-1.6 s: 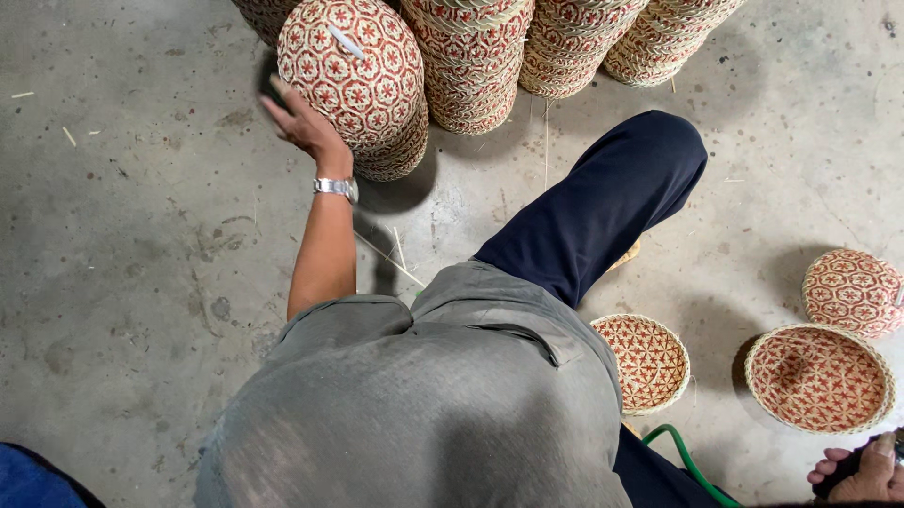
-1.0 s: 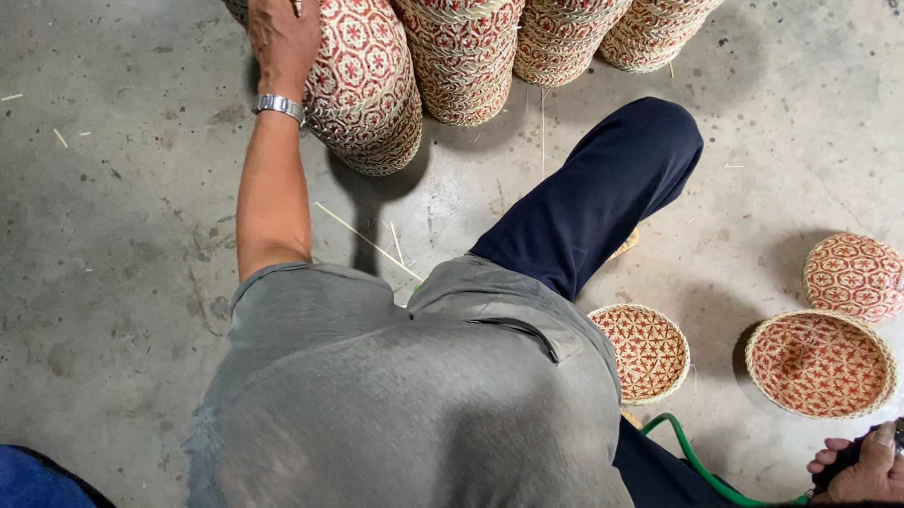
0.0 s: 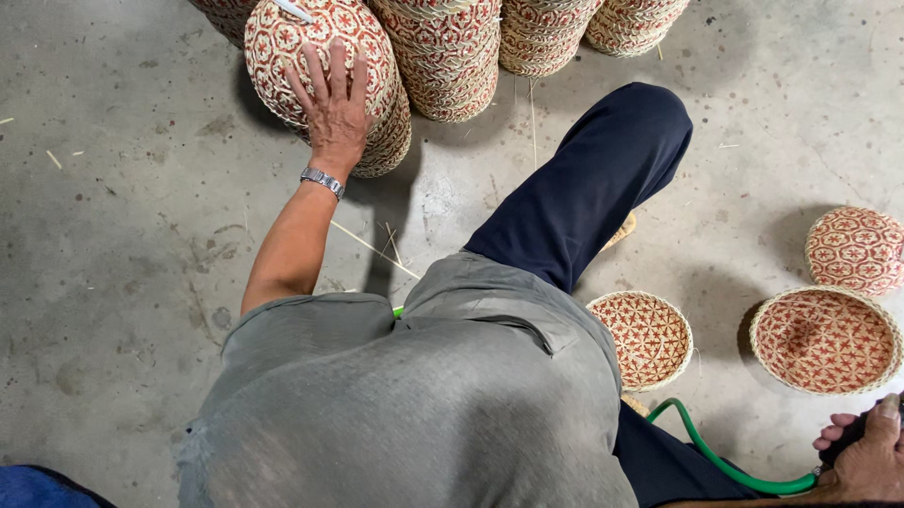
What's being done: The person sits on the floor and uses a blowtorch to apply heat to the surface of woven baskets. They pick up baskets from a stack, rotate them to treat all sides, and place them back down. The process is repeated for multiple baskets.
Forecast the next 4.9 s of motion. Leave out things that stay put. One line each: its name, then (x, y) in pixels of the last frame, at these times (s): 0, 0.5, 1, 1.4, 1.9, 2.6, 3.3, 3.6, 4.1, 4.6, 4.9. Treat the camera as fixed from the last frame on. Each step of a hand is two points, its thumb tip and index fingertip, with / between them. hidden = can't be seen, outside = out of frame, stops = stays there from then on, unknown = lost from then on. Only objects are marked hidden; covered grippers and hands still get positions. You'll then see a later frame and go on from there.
gas blowtorch: (862, 429) (858, 431) (850, 428) (854, 417) outside outside outside (885, 368) outside outside outside
red-patterned woven basket with loop handle: (319, 59) (314, 59) (319, 56) (319, 54) (379, 114) stops
red-patterned woven basket with loop handle: (640, 339) (640, 339) (640, 339) (640, 339) (640, 339) (622, 336) (771, 267) (828, 206) (855, 200) (836, 195) (833, 191)
left hand: (376, 118)/(358, 56) (367, 100)/(312, 36) outside (317, 11)/outside (449, 36)/outside (636, 392)/(620, 371) (782, 253)/(796, 249) (849, 158)/(799, 158) (883, 141)/(842, 134) (874, 113)/(827, 109) (860, 91)/(809, 100)
right hand: (888, 413)/(868, 412) (892, 411)/(858, 413) (884, 405)/(861, 404) (876, 399)/(852, 405) outside/(874, 385) outside/(891, 470) (888, 451)/(856, 456) (847, 424)/(816, 432) (870, 419)/(835, 432) (882, 442)/(847, 457) (885, 457)/(850, 474)

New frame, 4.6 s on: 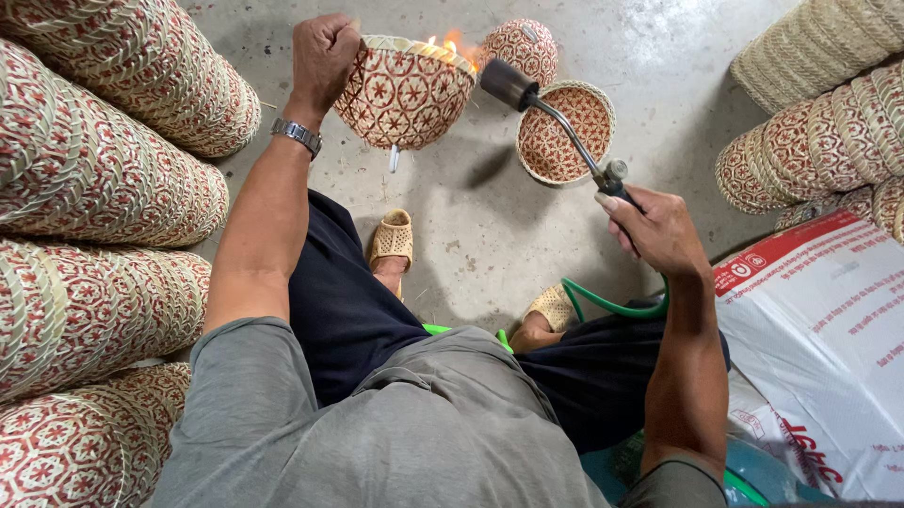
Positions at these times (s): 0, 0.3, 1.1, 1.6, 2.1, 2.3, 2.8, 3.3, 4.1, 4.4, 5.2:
gas blowtorch: (568, 133) (575, 138) (573, 136) (533, 156) (563, 127) (564, 126) (548, 128) (538, 120) (521, 147) (559, 138) (578, 102)
red-patterned woven basket with loop handle: (403, 92) (402, 89) (386, 46) (386, 27) (404, 49) (408, 52) (412, 49) (415, 49) (387, 41) (386, 43) (416, 29)
left hand: (351, 24)/(330, 51) (327, 21)/(318, 56) (300, 16)/(322, 15) (308, 14)/outside (322, 17)/(332, 40) (333, 17)/(352, 31) (355, 26)/(369, 32) (363, 36)/(378, 31) (306, 22)/(324, 8) (331, 19)/(341, 7) (417, 114)/(422, 109)
right hand: (602, 199)/(607, 225) (613, 205)/(619, 233) (614, 205)/(612, 230) (578, 214)/(581, 235) (599, 189)/(601, 220) (594, 188)/(597, 219) (577, 193)/(582, 219) (566, 184)/(571, 213) (558, 201)/(563, 229) (590, 192)/(592, 222) (597, 162)/(597, 184)

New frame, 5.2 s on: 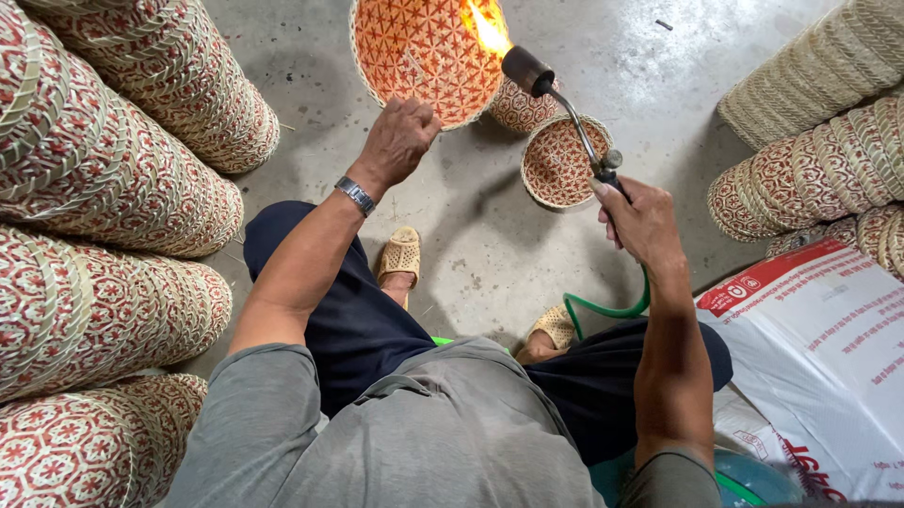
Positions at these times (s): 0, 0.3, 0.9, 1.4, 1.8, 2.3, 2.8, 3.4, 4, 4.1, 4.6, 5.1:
gas blowtorch: (579, 127) (571, 96) (593, 107) (610, 86) (622, 95) (622, 103) (577, 128) (585, 130) (572, 135) (556, 157) (555, 149) (538, 138)
red-patterned woven basket with loop handle: (428, 54) (451, 62) (444, 63) (472, 83) (510, 137) (511, 157) (476, 117) (465, 90) (436, 62) (431, 58) (445, 55) (480, 59)
left hand: (425, 133)/(430, 128) (444, 144)/(445, 141) (447, 147)/(448, 136) (475, 179)/(484, 161) (524, 228)/(537, 182) (454, 146)/(456, 149) (426, 125)/(413, 109) (416, 110)/(408, 103) (397, 99)/(395, 89) (397, 99)/(394, 87) (410, 97)/(398, 84) (430, 103)/(422, 83)
right hand: (596, 183)/(595, 204) (581, 148)/(585, 177) (601, 170)/(597, 188) (569, 149)/(574, 165) (575, 153)/(586, 171) (606, 158)/(611, 172) (581, 184)/(591, 200) (589, 184)/(600, 211) (586, 198)/(596, 222) (578, 205)/(592, 225) (572, 209)/(583, 230) (553, 194)/(565, 214)

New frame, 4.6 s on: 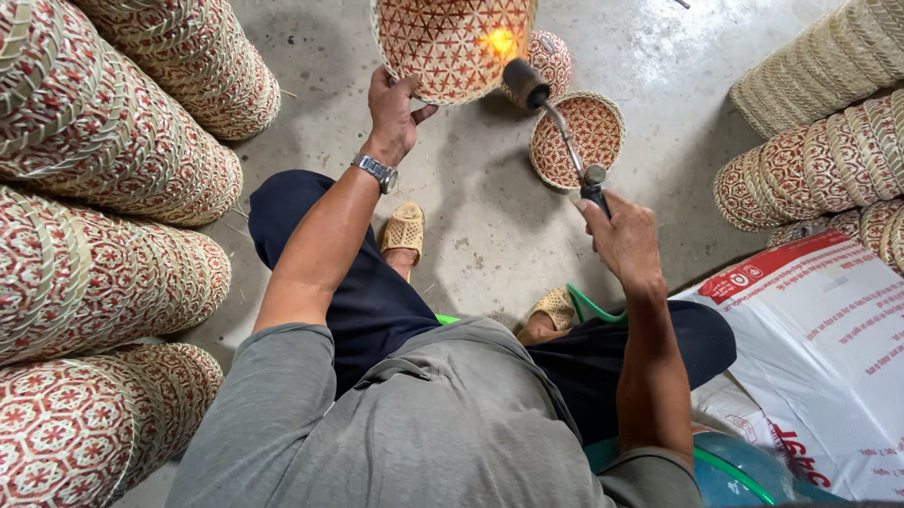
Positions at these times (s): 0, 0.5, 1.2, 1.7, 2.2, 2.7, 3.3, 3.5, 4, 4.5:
gas blowtorch: (565, 138) (548, 126) (549, 116) (606, 120) (560, 150) (674, 129) (669, 116) (659, 111) hidden hidden
red-patterned woven basket with loop handle: (453, 34) (490, 40) (512, 56) (487, 49) (497, 64) (468, 85) (494, 68) outside outside outside
left hand: (416, 77)/(403, 62) (437, 83)/(429, 63) (452, 95)/(444, 70) (440, 88)/(429, 64) (445, 102)/(435, 81) (448, 139)/(437, 126) (436, 121)/(451, 104) (284, 19)/(279, 12) outside outside
right hand: (580, 202)/(588, 223) (561, 185)/(571, 206) (561, 175)/(572, 192) (609, 178)/(614, 203) (589, 205)/(595, 206) (661, 193)/(655, 216) (643, 165)/(639, 188) (640, 153)/(635, 177) (632, 148)/(627, 181) (629, 142)/(614, 190)

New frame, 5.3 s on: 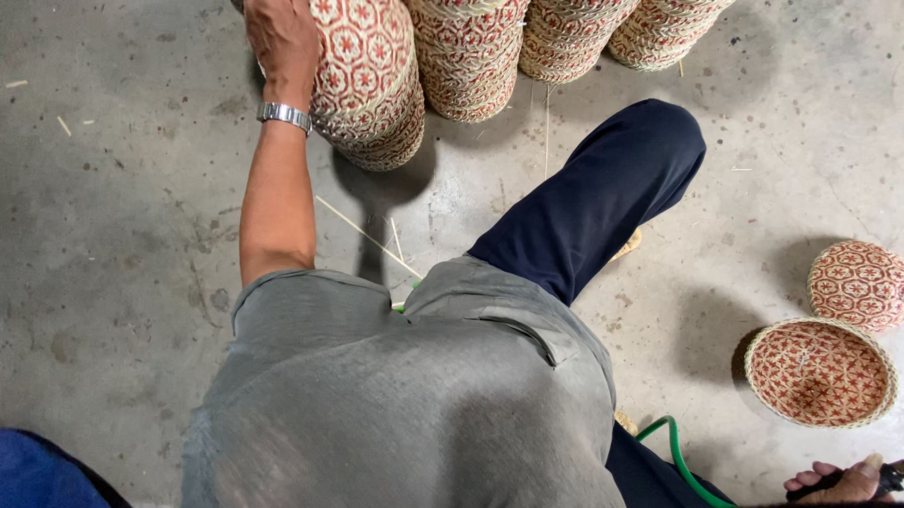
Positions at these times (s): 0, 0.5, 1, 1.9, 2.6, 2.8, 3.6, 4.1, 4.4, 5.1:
gas blowtorch: (862, 477) (863, 486) outside outside outside outside outside outside outside outside
red-patterned woven basket with loop handle: (346, 45) (415, 121) stops
red-patterned woven basket with loop handle: (819, 373) (819, 373) (819, 373) (801, 369) (702, 364) (676, 364) (717, 351) (696, 342) (697, 340) (824, 363)
red-patterned woven basket: hidden hidden hidden hidden hidden hidden (809, 453) (778, 425) (786, 413) outside
left hand: outside (353, 18)/outside (729, 211)/(779, 172) (769, 340)/(782, 303) (667, 328)/(663, 322) (629, 336)/(625, 332) (651, 339)/(662, 345) (656, 338)/(647, 341) (648, 347)/(654, 337) (828, 366)/(835, 380)
right hand: (879, 459)/(862, 461) (876, 464)/(846, 468) outside outside outside outside (872, 501)/outside outside outside (856, 429)/(854, 454)

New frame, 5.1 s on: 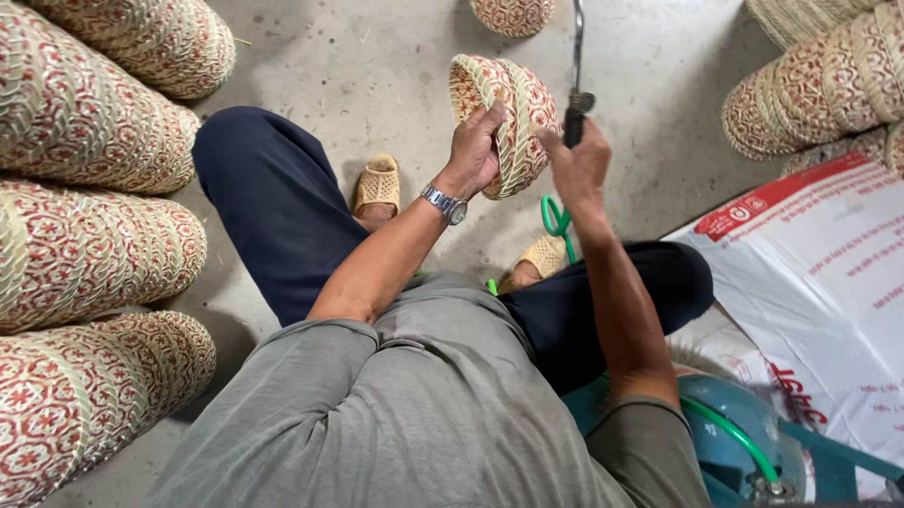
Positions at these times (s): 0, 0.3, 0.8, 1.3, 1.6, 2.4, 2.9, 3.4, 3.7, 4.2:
gas blowtorch: (578, 78) (572, 96) (603, 93) (540, 124) (530, 121) (571, 99) (549, 104) (547, 114) (561, 105) (545, 81)
red-patterned woven basket with loop handle: (483, 110) (478, 112) (448, 88) (396, 3) outside (387, 6) outside outside (390, 1) (409, 21)
red-patterned woven basket: (525, 127) (543, 130) (525, 193) stops
left hand: (493, 104)/(512, 100) (498, 110)/(513, 100) (437, 77)/(441, 85) outside outside outside outside outside outside outside/(382, 10)
right hand: (537, 125)/(562, 134) (525, 130)/(561, 140) (582, 138)/(586, 153) (566, 187)/(564, 183) (564, 189)/(560, 185) (598, 165)/(596, 195) (586, 175)/(583, 204) (576, 181)/(575, 210) (593, 168)/(591, 199) (570, 145)/(574, 174)

